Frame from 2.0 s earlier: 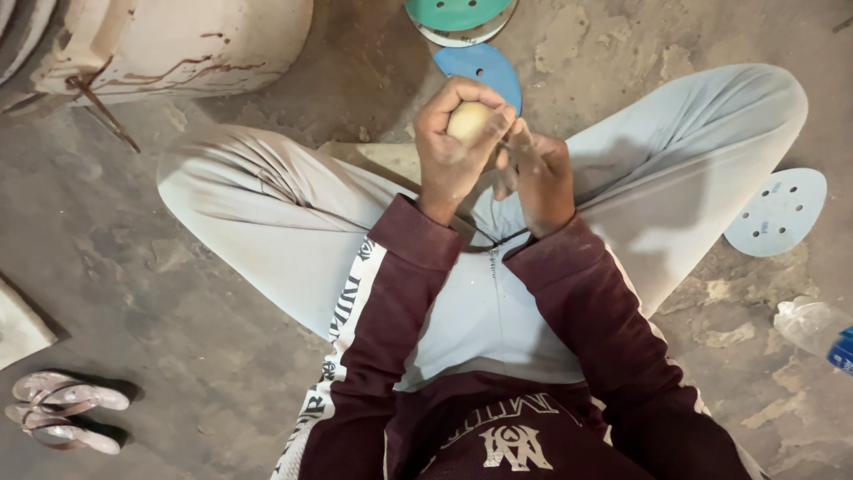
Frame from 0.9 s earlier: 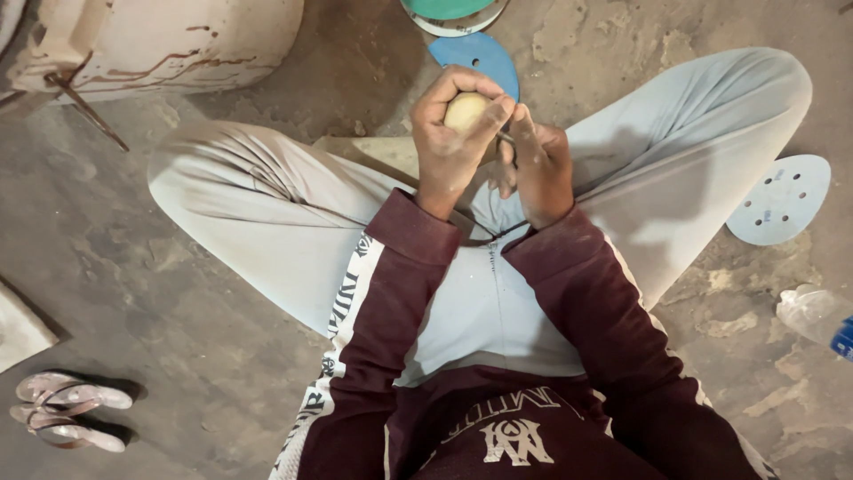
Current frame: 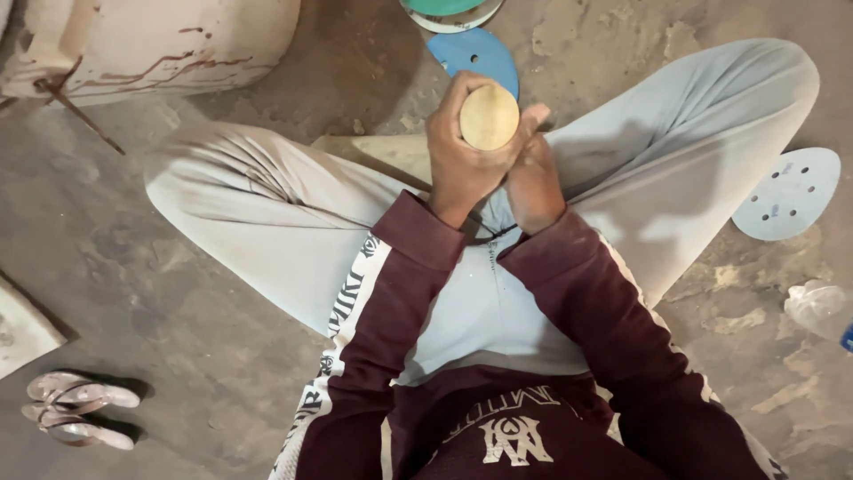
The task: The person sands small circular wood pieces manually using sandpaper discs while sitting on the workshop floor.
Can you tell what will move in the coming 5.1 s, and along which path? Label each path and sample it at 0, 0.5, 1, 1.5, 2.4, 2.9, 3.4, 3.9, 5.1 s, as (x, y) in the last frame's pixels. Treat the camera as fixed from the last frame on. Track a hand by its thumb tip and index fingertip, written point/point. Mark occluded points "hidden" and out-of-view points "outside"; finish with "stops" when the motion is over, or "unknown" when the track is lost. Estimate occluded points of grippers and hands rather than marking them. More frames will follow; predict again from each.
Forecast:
round pale wooden knob with metal screw: (489, 117) (528, 122) (567, 117) (521, 141) (537, 151) (541, 156) (539, 165) (537, 174) (526, 158)
left hand: (545, 114)/(501, 98) (529, 130)/(512, 115) (560, 163)/(547, 153) (567, 138)/(558, 122) (562, 155)/(574, 117) (544, 131)/(559, 97) (581, 197)/(576, 146) (551, 137)/(579, 145) (562, 145)/(550, 105)
right hand: (501, 125)/(482, 115) (494, 133)/(541, 80) (625, 78)/(566, 94) (571, 107)/(521, 122) (594, 100)/(501, 84) (590, 94)/(505, 81) (542, 153)/(495, 111) (531, 138)/(524, 137) (548, 123)/(522, 141)

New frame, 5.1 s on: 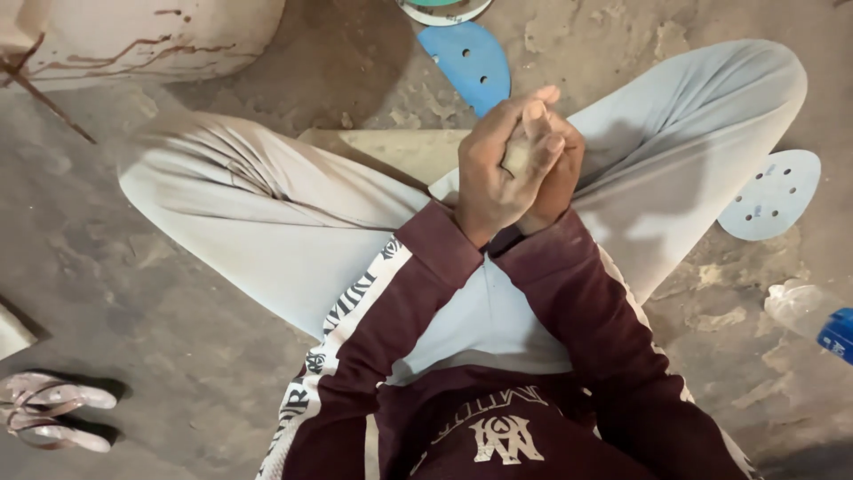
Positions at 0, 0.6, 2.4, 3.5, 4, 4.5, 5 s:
round pale wooden knob with metal screw: (520, 151) (494, 120) (374, 49) (411, 74) (373, 64) (399, 62) (395, 62)
green sandpaper disc with pale backing: (444, 4) (444, 4) hidden (428, 93) (410, 116) (412, 91) (428, 99)
left hand: (558, 137)/(546, 97) (461, 68)/(481, 71) (321, 15)/(363, 6) (360, 27)/(409, 28) (311, 16)/(382, 4) (332, 25)/(389, 13) (320, 33)/outside
right hand: (542, 116)/(516, 134) (475, 124)/(494, 85) unknown

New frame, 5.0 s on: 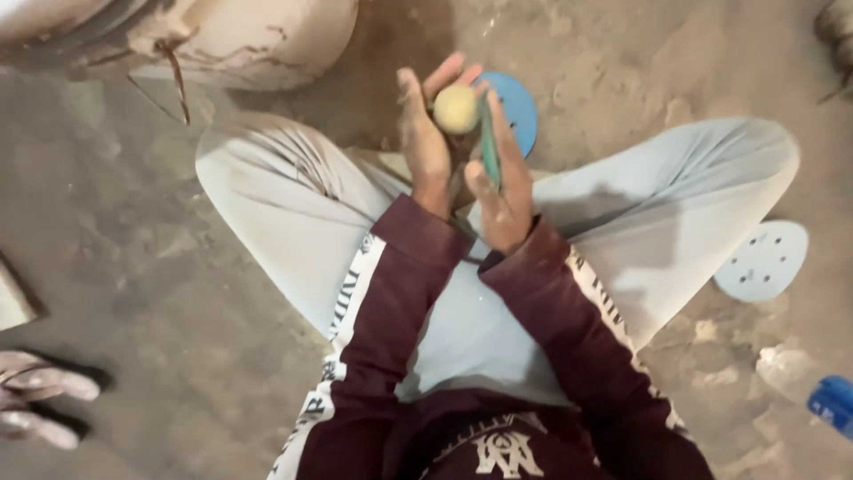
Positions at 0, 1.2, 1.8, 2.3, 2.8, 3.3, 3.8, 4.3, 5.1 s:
round pale wooden knob with metal screw: (456, 108) (521, 135) (536, 123) (480, 114) (489, 122) (484, 121) (485, 127) (499, 119) (502, 140)
green sandpaper disc with pale backing: (489, 139) (548, 150) (552, 151) (526, 137) (516, 121) (517, 118) (524, 134) (520, 154) (528, 118)
left hand: (402, 74)/(455, 57) (532, 125)/(539, 95) (544, 156)/(547, 104) (423, 97)/(480, 82) (456, 105)/(476, 85) (441, 102)/(468, 86) (434, 98)/(480, 89) (459, 103)/(502, 98) (470, 124)/(485, 96)
right hand: (470, 165)/(493, 95) (561, 134)/(526, 128) (545, 141)/(536, 120) (508, 163)/(541, 100) (495, 142)/(520, 88) (496, 142)/(520, 92) (506, 156)/(520, 111) (520, 138)/(540, 133) (534, 83)/(552, 119)

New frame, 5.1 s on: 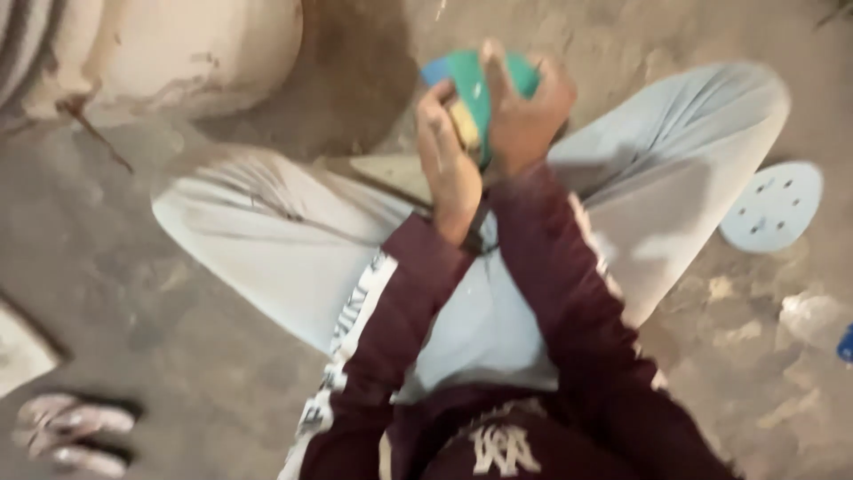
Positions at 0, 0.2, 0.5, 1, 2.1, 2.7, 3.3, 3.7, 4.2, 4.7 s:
round pale wooden knob with metal screw: (461, 123) hidden hidden hidden (489, 118) (473, 121) (479, 133) (477, 124) (476, 127) (475, 136)
green sandpaper disc with pale backing: (485, 93) (468, 116) (485, 111) (478, 117) (515, 109) (498, 98) (504, 114) (497, 110) (510, 105) (486, 129)
left hand: (420, 114)/(437, 78) (413, 110)/(429, 73) (435, 119)/(448, 87) (435, 112)/(443, 82) (446, 93)/(495, 91) (414, 99)/(477, 100) (415, 106)/(472, 96) (406, 106)/(469, 96) (406, 103)/(472, 106) (410, 94)/(476, 94)
right hand: (482, 55)/(512, 89) (477, 79)/(502, 107) (485, 72)/(506, 103) (486, 80)/(511, 99) (522, 72)/(529, 96) (504, 63)/(523, 92) (501, 79)/(522, 102) (503, 79)/(523, 96) (530, 63)/(528, 95) (523, 73)/(521, 87)

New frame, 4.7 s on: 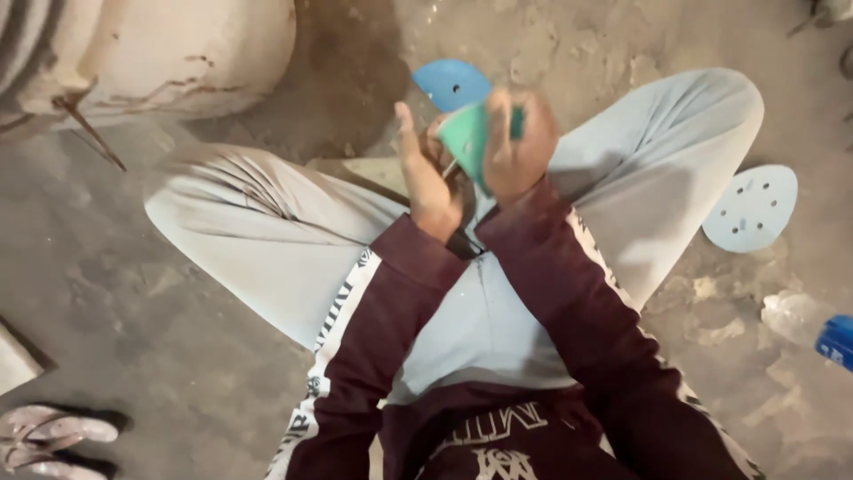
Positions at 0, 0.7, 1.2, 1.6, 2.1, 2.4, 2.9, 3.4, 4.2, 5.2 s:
round pale wooden knob with metal screw: (465, 147) (472, 137) (464, 134) (458, 132) (460, 143) (453, 136) (486, 150) (479, 141) (476, 142) (462, 142)
green sandpaper disc with pale backing: (476, 140) (492, 134) (468, 134) (472, 111) (467, 126) (497, 107) (501, 119) (503, 108) (498, 131) (460, 134)
left hand: (401, 106)/(466, 106) (435, 121)/(474, 109) (399, 105)/(461, 105) (396, 108)/(457, 101) (389, 114)/(457, 116) (372, 116)/(449, 109) (444, 119)/(493, 121) (414, 115)/(474, 118) (414, 119)/(485, 100) (395, 116)/(457, 107)
right hand: (511, 86)/(509, 100) (515, 79)/(488, 106) (488, 82)/(502, 103) (487, 69)/(500, 88) (502, 67)/(511, 89) (518, 67)/(531, 89) (525, 73)/(522, 100) (515, 74)/(522, 93) (522, 74)/(490, 99) (488, 85)/(499, 103)

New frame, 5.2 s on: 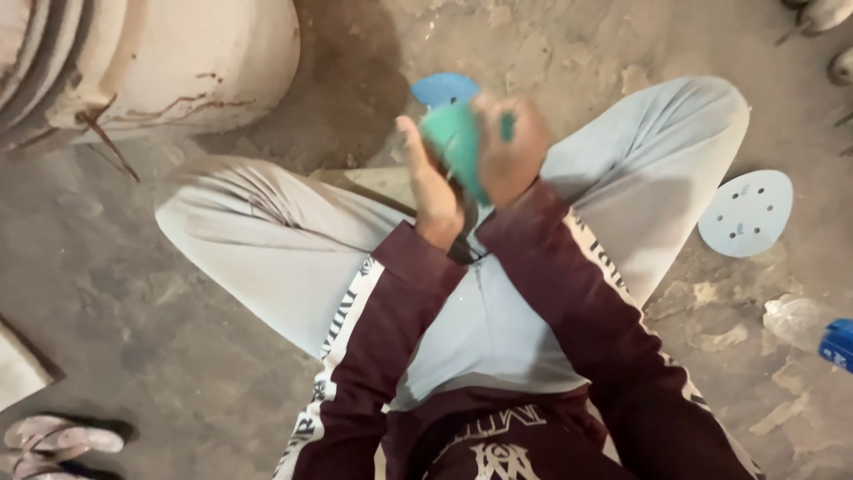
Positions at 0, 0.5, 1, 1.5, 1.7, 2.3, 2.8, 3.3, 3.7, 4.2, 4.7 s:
round pale wooden knob with metal screw: (464, 150) (457, 150) (476, 144) (462, 145) (462, 145) (467, 147) (471, 149) (458, 137) (446, 134) (431, 130) (437, 136)
green sandpaper disc with pale backing: (461, 143) (459, 131) (476, 125) (483, 121) (478, 125) (468, 132) (492, 128) (474, 119) (433, 107) (472, 150) (465, 122)
left hand: (399, 126)/(459, 117) (399, 119)/(452, 119) (431, 113)/(469, 103) (468, 123)/(473, 109) (472, 128)/(476, 114) (456, 120)/(469, 110) (441, 121)/(463, 121) (429, 119)/(447, 108) (434, 118)/(449, 106) (406, 109)/(427, 103) (449, 131)/(438, 114)
right hand: (488, 95)/(499, 114) (477, 82)/(491, 101) (491, 83)/(505, 111) (489, 86)/(506, 107) (489, 83)/(507, 107) (486, 90)/(500, 112) (523, 82)/(527, 105) (480, 128)/(493, 127) (436, 164)/(427, 110) (481, 134)/(495, 95) (465, 109)/(483, 106)

